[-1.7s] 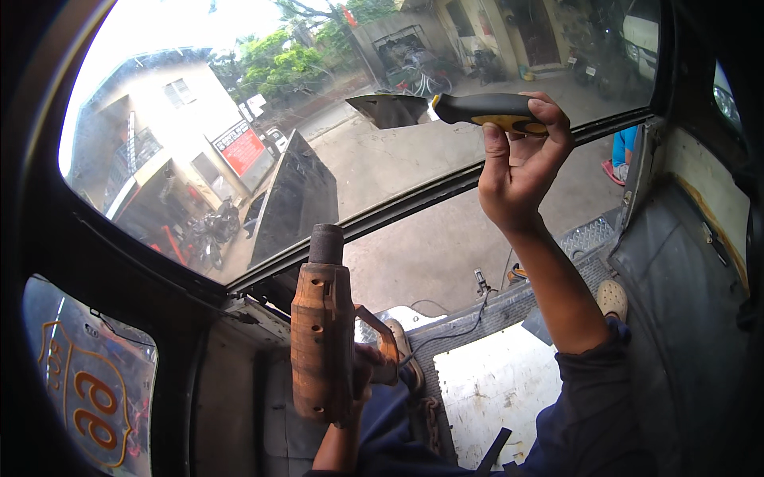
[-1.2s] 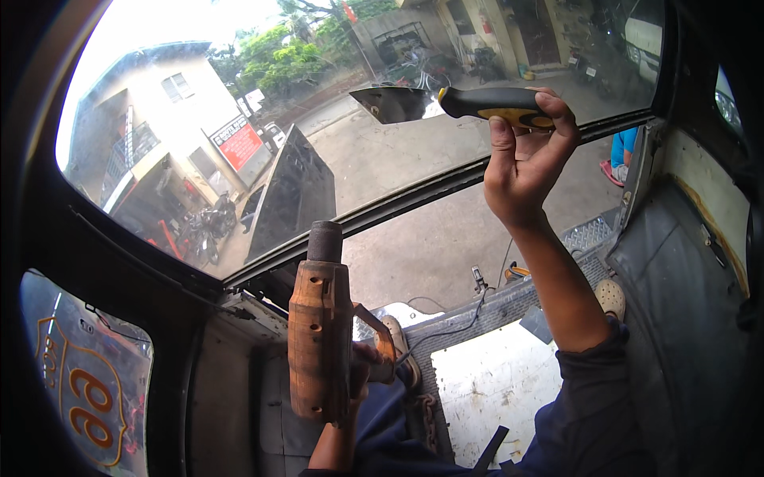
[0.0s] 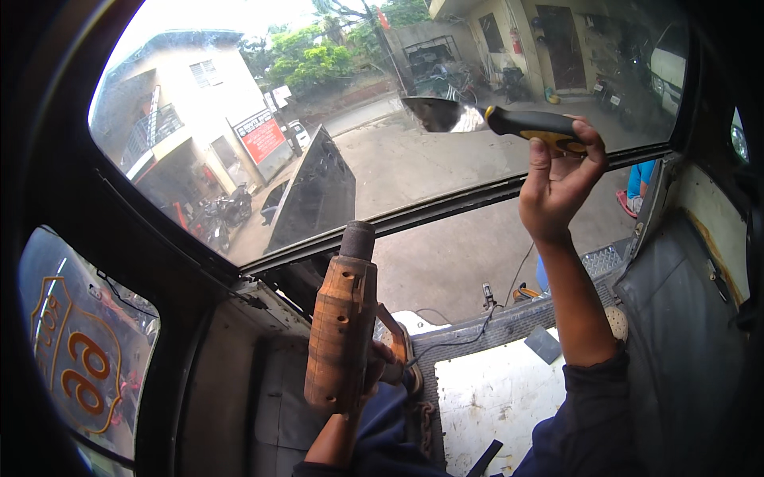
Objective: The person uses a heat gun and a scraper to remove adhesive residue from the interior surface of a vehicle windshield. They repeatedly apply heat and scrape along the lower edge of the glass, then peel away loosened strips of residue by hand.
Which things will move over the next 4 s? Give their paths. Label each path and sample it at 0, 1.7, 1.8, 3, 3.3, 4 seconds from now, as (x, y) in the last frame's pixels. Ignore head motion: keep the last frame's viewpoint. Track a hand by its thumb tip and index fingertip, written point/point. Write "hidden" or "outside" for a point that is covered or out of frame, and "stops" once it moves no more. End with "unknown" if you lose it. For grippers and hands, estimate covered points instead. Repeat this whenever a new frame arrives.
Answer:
scraper with black and yellow handle: (499, 120) (492, 124) (498, 121) (491, 121) (499, 115) (478, 126)
right hand: (534, 140)/(574, 119) (521, 141)/(557, 114) (529, 138)/(566, 112) (525, 138)/(563, 114) (527, 137)/(567, 114) (512, 139)/(544, 116)

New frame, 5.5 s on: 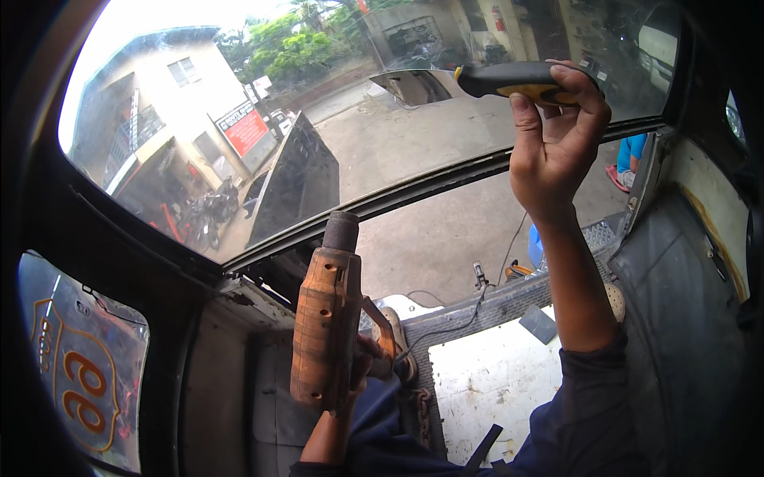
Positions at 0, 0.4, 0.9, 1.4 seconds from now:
scraper with black and yellow handle: (475, 80) (455, 94) stops
right hand: (505, 98)/(542, 69) (496, 103)/(528, 76) (491, 108)/(523, 85) (487, 110)/(522, 86)

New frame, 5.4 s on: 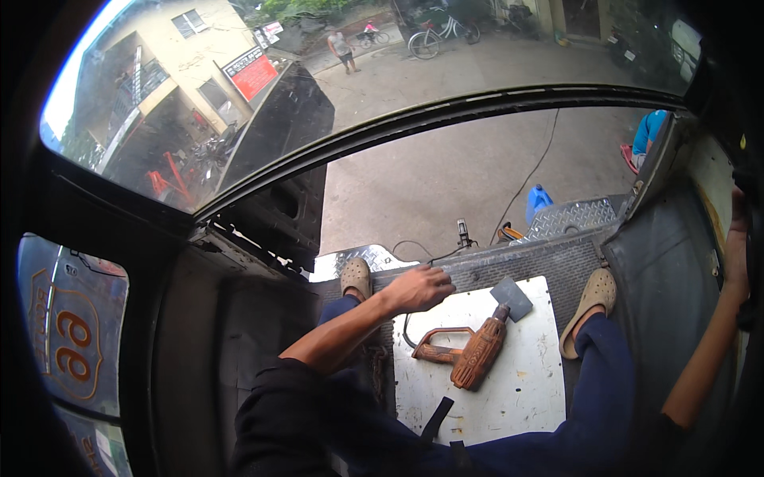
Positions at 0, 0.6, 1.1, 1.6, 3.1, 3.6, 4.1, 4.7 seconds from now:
scraper with black and yellow handle: hidden (506, 319) (521, 308) (526, 308) hidden (527, 313) stops
left hand: (439, 297)/(446, 291) (279, 75)/(289, 56) (274, 66)/(283, 58) (271, 75)/(281, 66) (248, 120)/(257, 111) (241, 142)/(250, 129) (236, 158)/(241, 150) (226, 183)/(231, 175)
right hand: (739, 198)/(743, 186) (524, 323)/(533, 301) (537, 316)/(547, 295) (541, 315)/(551, 296) unknown

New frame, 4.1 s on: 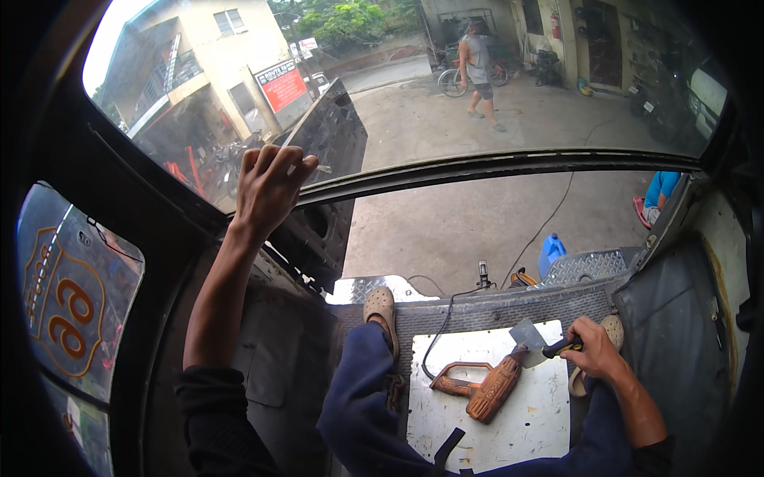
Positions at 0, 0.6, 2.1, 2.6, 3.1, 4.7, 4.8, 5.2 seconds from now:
scraper with black and yellow handle: (553, 349) (554, 349) (551, 352) (565, 390) (567, 387) (567, 388) (567, 388) (558, 388)
left hand: (306, 168)/(315, 161) (288, 190)/(296, 183) (367, 314)/(368, 313) (447, 422)/(476, 407) outside unknown
right hand: (564, 356)/(572, 339) (566, 355)/(576, 338) (561, 356)/(567, 339) (569, 387)/(571, 368) (569, 388)/(573, 369) (578, 380)/(577, 372) (573, 377)/(570, 362) (574, 384)/(569, 375)

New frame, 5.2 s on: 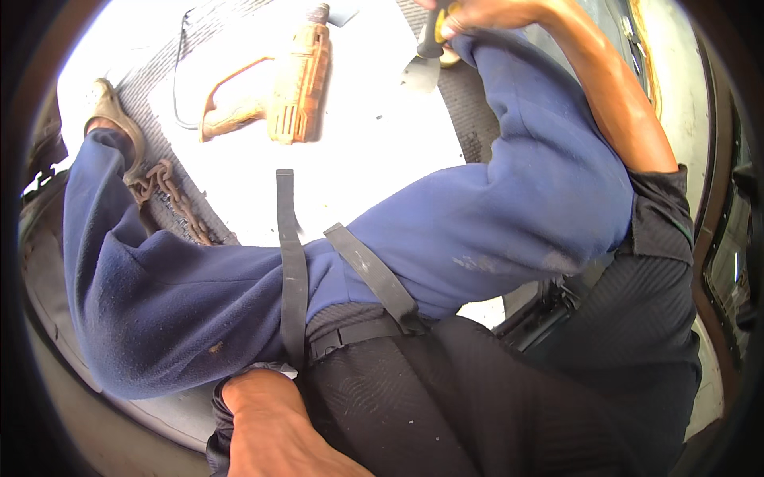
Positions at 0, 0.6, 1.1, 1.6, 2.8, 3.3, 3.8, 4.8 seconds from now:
scraper with black and yellow handle: (432, 41) (447, 35) (423, 77) (436, 57) (437, 31) (415, 21) (387, 35) outside
right hand: (464, 33)/(447, 17) (469, 35)/(457, 13) (439, 63)/(433, 42) (448, 43)/(445, 27) (451, 30)/(452, 9) (426, 19)/outside (397, 38)/(389, 20) outside

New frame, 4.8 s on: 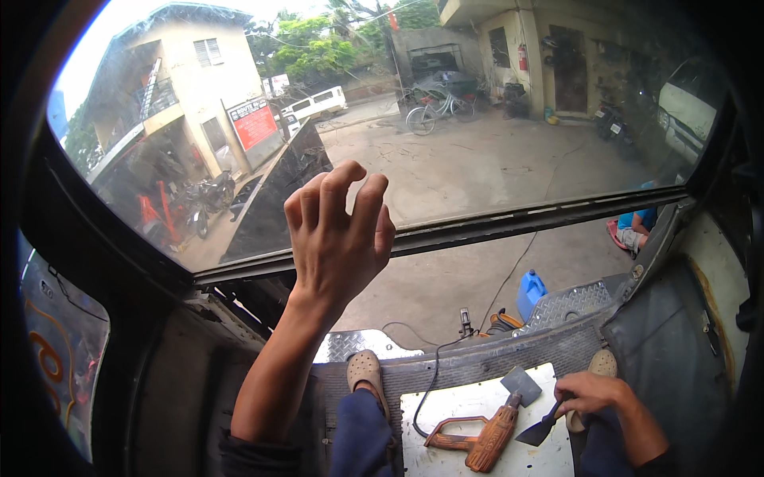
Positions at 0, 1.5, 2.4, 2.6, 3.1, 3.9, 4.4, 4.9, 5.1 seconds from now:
scraper with black and yellow handle: (552, 417) (364, 95) (324, 113) (409, 84) (579, 296) (560, 330) (561, 331) (556, 336) (558, 337)
left hand: (374, 209)/(375, 177) (415, 230)/(404, 206) (403, 233)/(401, 221) (394, 231)/(389, 221) (363, 166)/(371, 153) (373, 154)/(375, 153) (377, 190)/(358, 177) (377, 169)/(394, 150) (376, 163)/(388, 151)
right hand: (562, 412)/(562, 398) (437, 18)/outside (414, 111)/outside unknown

